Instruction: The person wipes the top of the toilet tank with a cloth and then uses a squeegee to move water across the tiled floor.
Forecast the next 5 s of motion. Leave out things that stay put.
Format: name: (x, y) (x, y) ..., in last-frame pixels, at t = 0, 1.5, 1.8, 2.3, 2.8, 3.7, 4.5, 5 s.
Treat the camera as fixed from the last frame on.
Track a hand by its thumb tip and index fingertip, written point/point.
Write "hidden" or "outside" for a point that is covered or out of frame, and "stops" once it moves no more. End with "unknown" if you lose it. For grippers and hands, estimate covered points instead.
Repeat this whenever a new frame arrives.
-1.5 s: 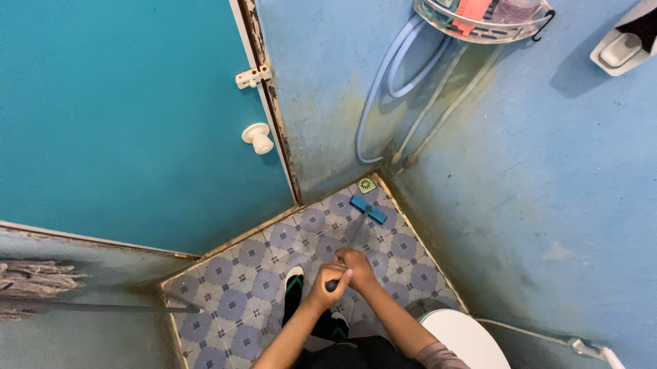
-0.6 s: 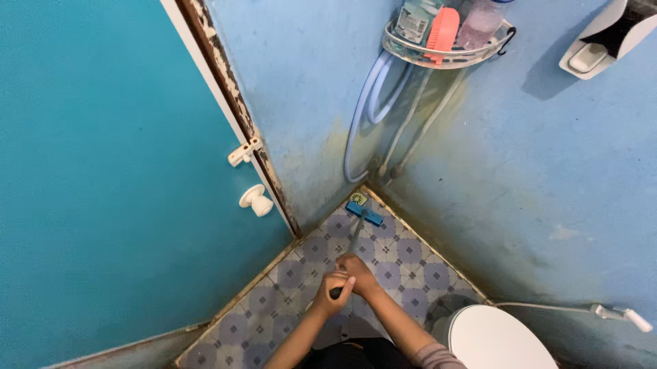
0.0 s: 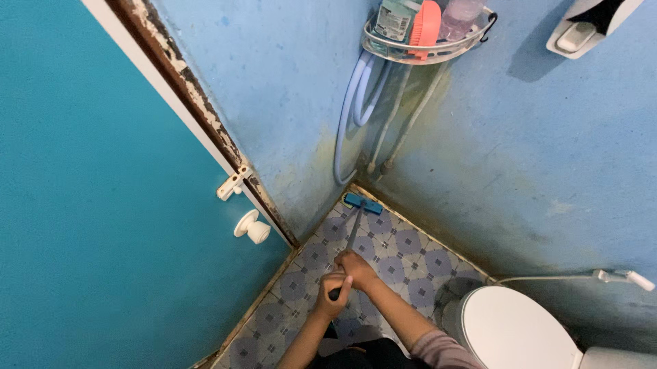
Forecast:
blue long-handled floor squeegee: (362, 205) (355, 201) (360, 199) (377, 198) (403, 216) (457, 262) (480, 303) (478, 327)
left hand: (351, 277)/(341, 292) (342, 263)/(330, 277) (342, 263)/(330, 277) (351, 265)/(338, 278) (370, 291)/(359, 304) (432, 345)/(416, 352) outside outside
right hand: (338, 275)/(340, 270) (327, 259)/(329, 251) (329, 262)/(334, 260) (335, 262)/(339, 257) (355, 283)/(355, 274) (397, 319)/(399, 316) (415, 356)/(415, 348) outside/(420, 364)

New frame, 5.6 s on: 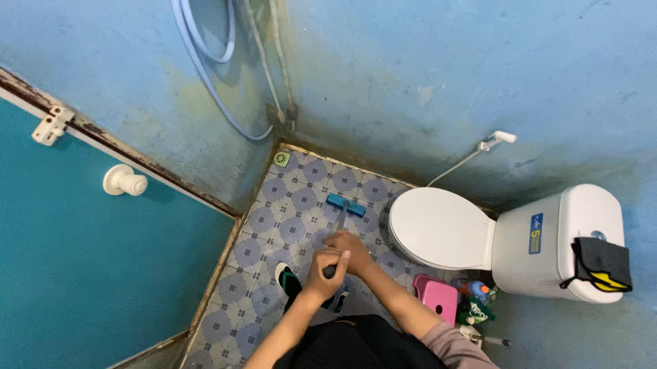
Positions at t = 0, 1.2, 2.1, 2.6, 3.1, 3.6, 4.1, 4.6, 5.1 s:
blue long-handled floor squeegee: (346, 206) (288, 183) (230, 162) (218, 155) (215, 163) (223, 173) (245, 179) (260, 188) (248, 209)
left hand: (347, 254)/(337, 268) (310, 247)/(308, 260) (254, 217)/(255, 231) (236, 199)/(236, 214) (226, 198)/(229, 213) (249, 207)/(253, 223) (283, 207)/(290, 221) (294, 207)/(303, 217) (297, 233)/(305, 244)
right hand: (328, 250)/(329, 247) (299, 248)/(302, 243) (256, 227)/(258, 224) (240, 212)/(242, 209) (245, 212)/(248, 209) (252, 227)/(251, 220) (282, 225)/(281, 222) (298, 230)/(297, 225) (295, 249)/(293, 245)

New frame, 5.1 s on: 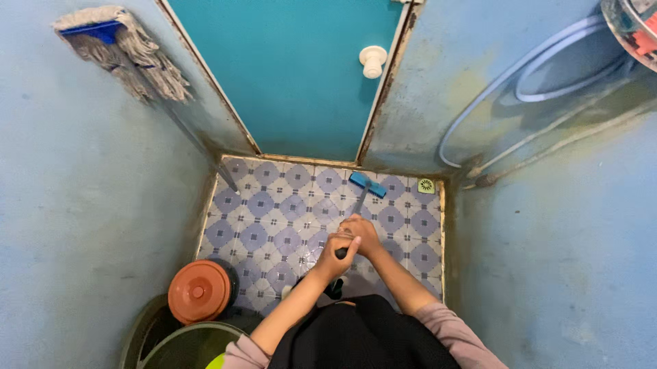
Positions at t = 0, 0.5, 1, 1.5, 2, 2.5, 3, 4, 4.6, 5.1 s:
blue long-handled floor squeegee: (366, 186) (324, 199) (287, 202) (242, 201) (215, 194) (210, 170) (231, 166) (292, 171) (286, 222) (246, 238)
left hand: (359, 239)/(350, 249) (326, 242)/(318, 255) (292, 250)/(287, 265) (258, 235)/(257, 252) (245, 228)/(249, 242) (240, 215)/(240, 229) (256, 212)/(256, 226) (325, 207)/(325, 221) (337, 236)/(346, 248) (328, 243)/(323, 261)
right hand: (338, 238)/(341, 235) (309, 248)/(308, 243) (281, 258)/(282, 252) (249, 248)/(249, 244) (244, 243)/(248, 239) (234, 229)/(238, 225) (252, 222)/(256, 219) (302, 220)/(304, 218) (317, 253)/(319, 247) (298, 263)/(296, 261)

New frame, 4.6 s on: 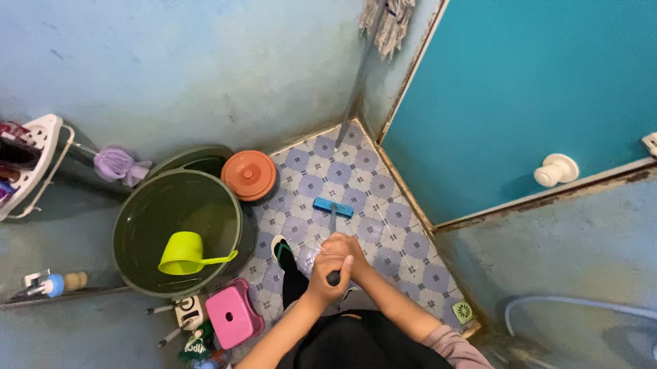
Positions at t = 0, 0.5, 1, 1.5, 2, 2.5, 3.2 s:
blue long-handled floor squeegee: (333, 208) (299, 186) (254, 139) (250, 139) (252, 165) (250, 157) (251, 146)
left hand: (349, 259)/(344, 275) (337, 255)/(319, 260) (303, 223)/(294, 231) (298, 204)/(292, 211) (321, 219)/(315, 225) (316, 226)/(308, 235) (299, 217)/(296, 224)
right hand: (327, 254)/(332, 253) (307, 243)/(308, 240) (277, 213)/(284, 210) (269, 205)/(278, 198) (292, 215)/(298, 217) (288, 220)/(290, 219) (281, 215)/(291, 215)

